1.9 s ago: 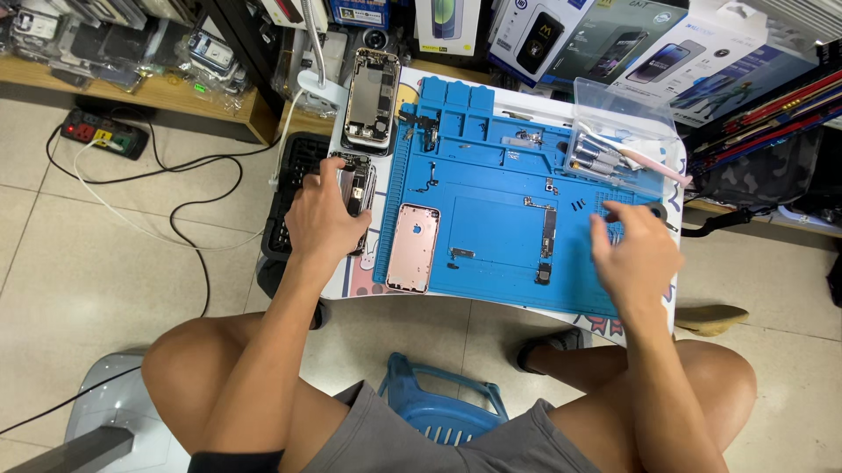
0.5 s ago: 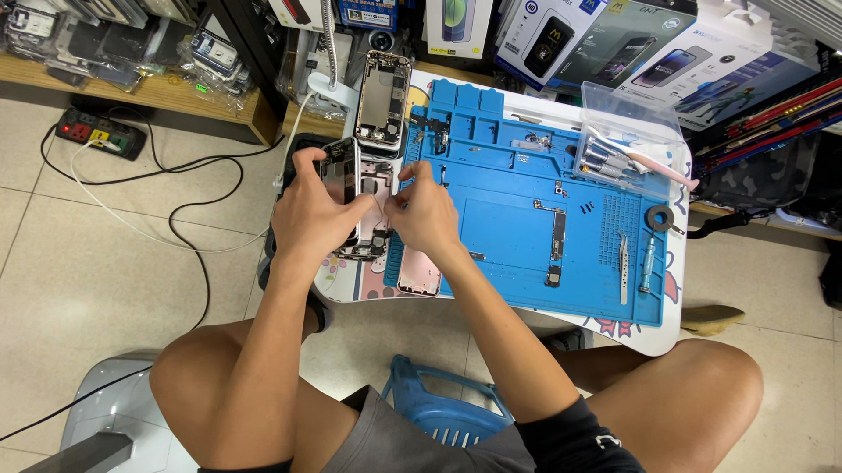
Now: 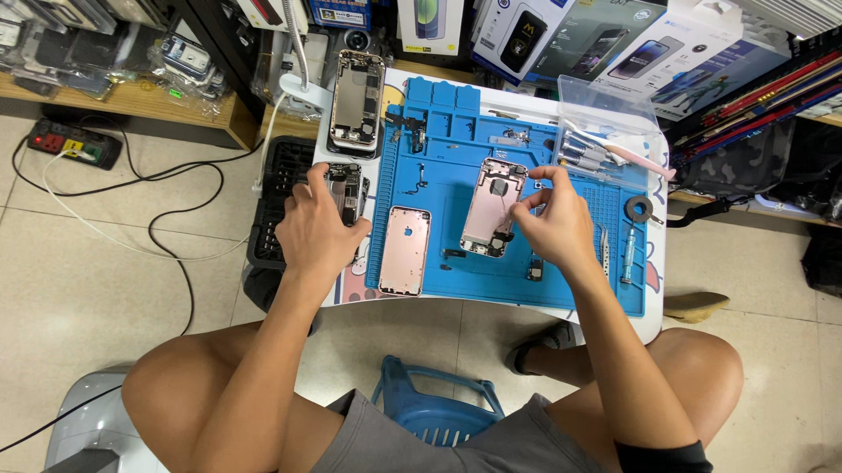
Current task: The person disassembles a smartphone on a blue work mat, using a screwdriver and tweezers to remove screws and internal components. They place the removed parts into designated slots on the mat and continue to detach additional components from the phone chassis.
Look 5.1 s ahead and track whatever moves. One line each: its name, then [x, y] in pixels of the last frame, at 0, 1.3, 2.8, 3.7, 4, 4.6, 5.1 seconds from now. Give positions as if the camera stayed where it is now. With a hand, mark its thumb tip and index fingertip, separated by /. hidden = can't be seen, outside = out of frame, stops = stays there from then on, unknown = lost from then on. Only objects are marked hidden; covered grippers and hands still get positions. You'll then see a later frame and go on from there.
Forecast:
pink phone housing with internal components: [493, 208] [478, 222] stops
blue precision screwdriver: [629, 255] [629, 255] [634, 255] [589, 198] [507, 174] [470, 175] [466, 173]
left hand: [358, 223]/[321, 171] [361, 229]/[337, 168] [371, 223]/[338, 166] [452, 232]/[450, 204] [451, 234]/[448, 204] [449, 232]/[444, 215] [445, 227]/[444, 213]
right hand: [520, 210]/[532, 176] [482, 205]/[484, 194] [634, 241]/[640, 254] [567, 196]/[574, 190] [510, 166]/[501, 173] [461, 174]/[466, 176] [456, 174]/[462, 175]

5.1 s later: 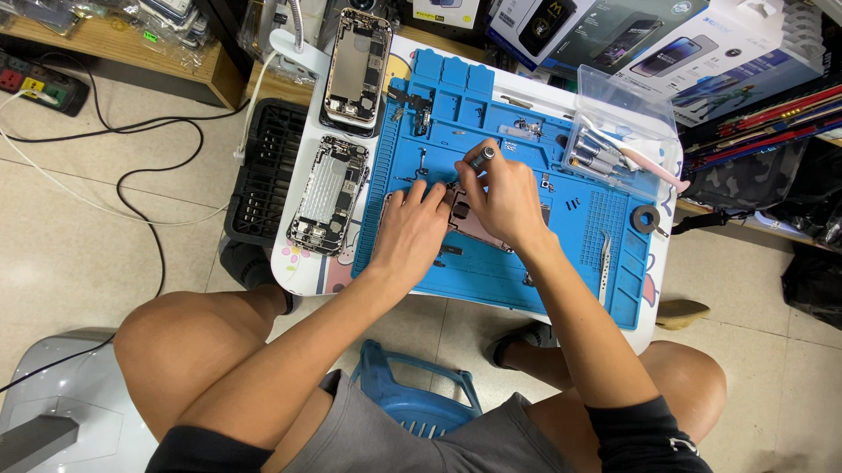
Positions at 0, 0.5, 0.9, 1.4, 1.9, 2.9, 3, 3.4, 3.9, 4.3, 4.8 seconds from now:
blue precision screwdriver: [475, 166] [470, 161] [467, 173] [467, 172] hidden hidden hidden hidden hidden [473, 168] [559, 183]
right hand: [462, 164]/[468, 166] [463, 165]/[469, 150] [465, 164]/[468, 163] [467, 165]/[473, 164] [467, 166]/[466, 162] [463, 177]/[458, 170] [461, 183]/[462, 170] [462, 181]/[462, 167] [466, 178]/[467, 168] [473, 179]/[469, 166] [557, 174]/[560, 176]

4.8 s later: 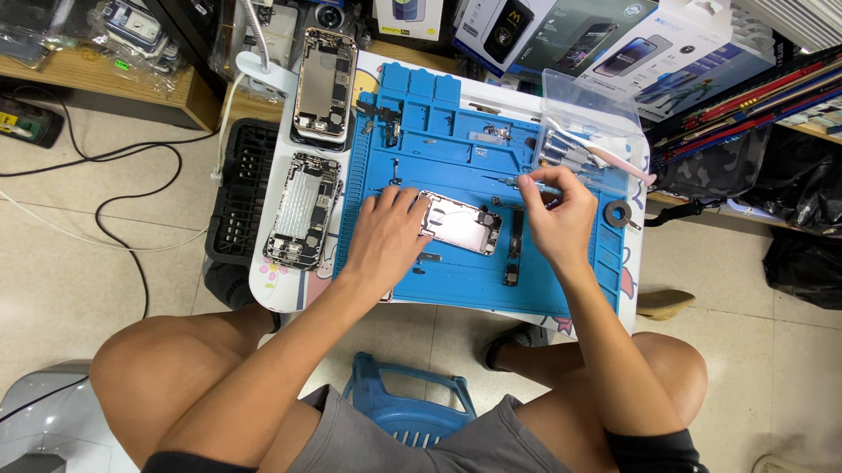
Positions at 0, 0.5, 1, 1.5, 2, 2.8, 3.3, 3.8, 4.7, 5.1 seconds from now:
pink phone housing with internal components: [458, 223] [460, 226] [460, 226] [460, 226] [460, 226] [461, 223] [466, 228] [466, 231] [491, 205] [483, 226]
blue precision screwdriver: [526, 184] [512, 190] [512, 188] [515, 191] [557, 191] [598, 213] [592, 213] [505, 227] [525, 243] [553, 230]
left hand: [426, 237]/[426, 201] [469, 210]/[459, 180] [484, 210]/[469, 178] [486, 211]/[474, 178] [486, 214]/[472, 180] [450, 249]/[457, 200] [452, 245]/[469, 207] [453, 240]/[475, 211] [482, 194]/[487, 190] [484, 205]/[496, 198]
right hand: [525, 176]/[528, 177] [514, 188]/[512, 182] [513, 187]/[512, 181] [513, 189]/[513, 183] [548, 185]/[546, 179] [587, 208]/[592, 202] [592, 203]/[582, 206] [502, 231]/[501, 223] [501, 239]/[500, 245] [521, 222]/[519, 223]

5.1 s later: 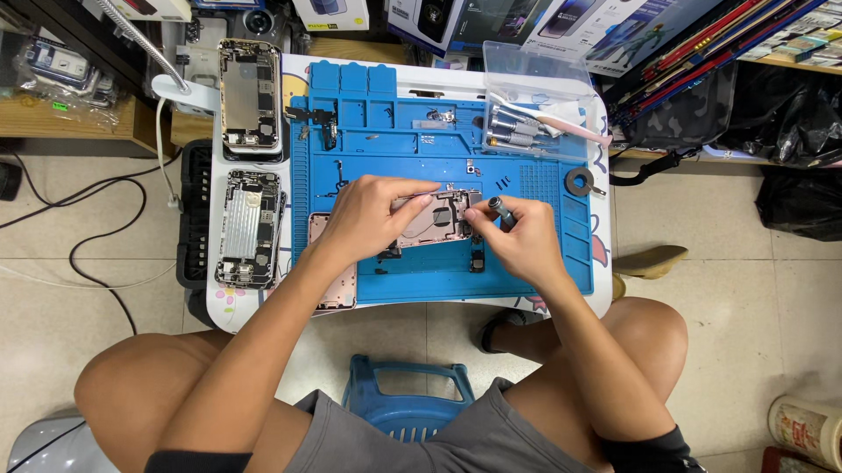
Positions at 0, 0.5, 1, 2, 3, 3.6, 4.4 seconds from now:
pink phone housing with internal components: [432, 219] [422, 219] [414, 218] stops
blue precision screwdriver: [503, 213] [504, 208] [569, 195] [479, 217] [476, 216] [500, 208] [503, 208]
left hand: [424, 199]/[437, 189] [428, 246]/[437, 196] [418, 252]/[425, 199] [419, 250]/[431, 206] [439, 243]/[442, 236] [447, 236]/[446, 232] [446, 235]/[446, 231]
right hand: [469, 210]/[468, 211] [480, 207]/[483, 216] [585, 168]/[549, 184] [474, 207]/[474, 218] [472, 207]/[471, 217] [497, 196]/[493, 211] [500, 195]/[497, 209]

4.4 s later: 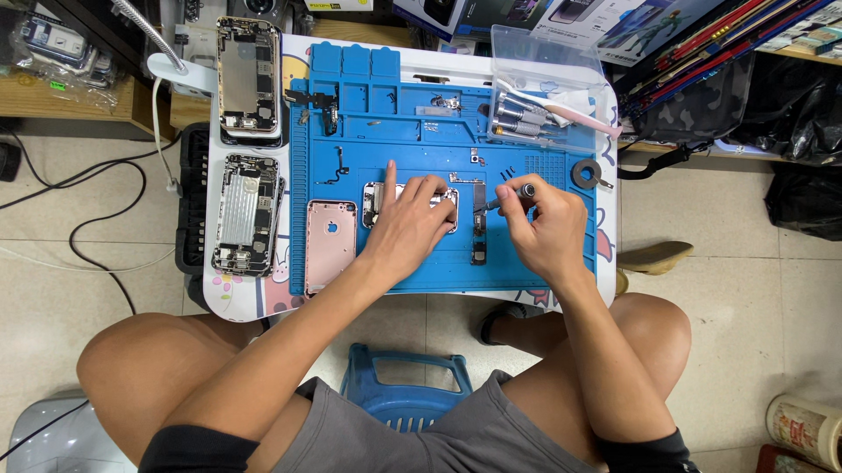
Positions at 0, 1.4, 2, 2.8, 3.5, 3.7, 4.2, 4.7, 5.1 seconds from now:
blue precision screwdriver: [507, 198] [589, 217] [584, 221] stops
curved metal tweezers: [553, 235] [553, 235] [553, 235] [550, 233] [485, 218] [469, 226] [475, 220] [473, 233] [470, 237]
tiny black and metal phone component: hidden hidden hidden [429, 213] [415, 223] [426, 231] [430, 229] [427, 235] [427, 246]
left hand: [448, 225]/[447, 221] [449, 220]/[445, 225] [447, 212]/[455, 205] [427, 220]/[428, 203] [413, 227]/[416, 219] [418, 232]/[425, 226] [422, 241]/[431, 220] [425, 246]/[428, 231] [425, 256]/[428, 244]
right hand: [503, 185]/[500, 199] [588, 218]/[597, 209] [589, 207]/[604, 202] [548, 217]/[557, 219] [458, 222]/[453, 207] [435, 233]/[433, 226] [441, 227]/[442, 225] [434, 239]/[434, 228] [432, 247]/[436, 242]

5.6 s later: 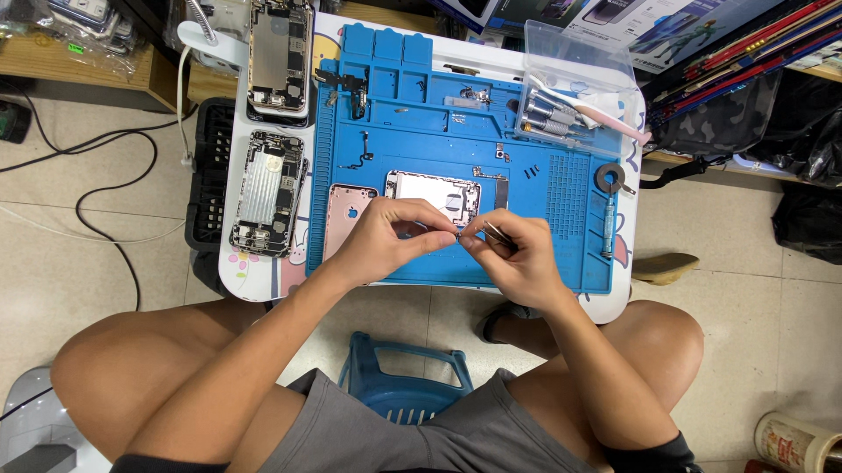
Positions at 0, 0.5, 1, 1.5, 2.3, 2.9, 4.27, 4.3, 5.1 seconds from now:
curved metal tweezers: [499, 236] [494, 239] [492, 239] [487, 239] [486, 135] [480, 132] [566, 178] [557, 178] [501, 200]
tiny black and metal phone component: [458, 235] [456, 231] [455, 233] [457, 230] [456, 176] [455, 143] stops
left hand: [455, 240]/[460, 231] [449, 234]/[454, 221] [451, 237]/[455, 220] [450, 233]/[452, 220] [435, 156]/[437, 153] [447, 148]/[445, 149] [442, 155]/[447, 146] [442, 156]/[447, 146] [451, 195]/[457, 197]
right hand: [467, 238]/[467, 237] [466, 235]/[461, 235] [465, 240]/[462, 238] [468, 234]/[462, 235] [476, 143]/[473, 146] [474, 138]/[475, 145] [568, 186]/[563, 171] [562, 187]/[557, 171] [492, 208]/[486, 191]

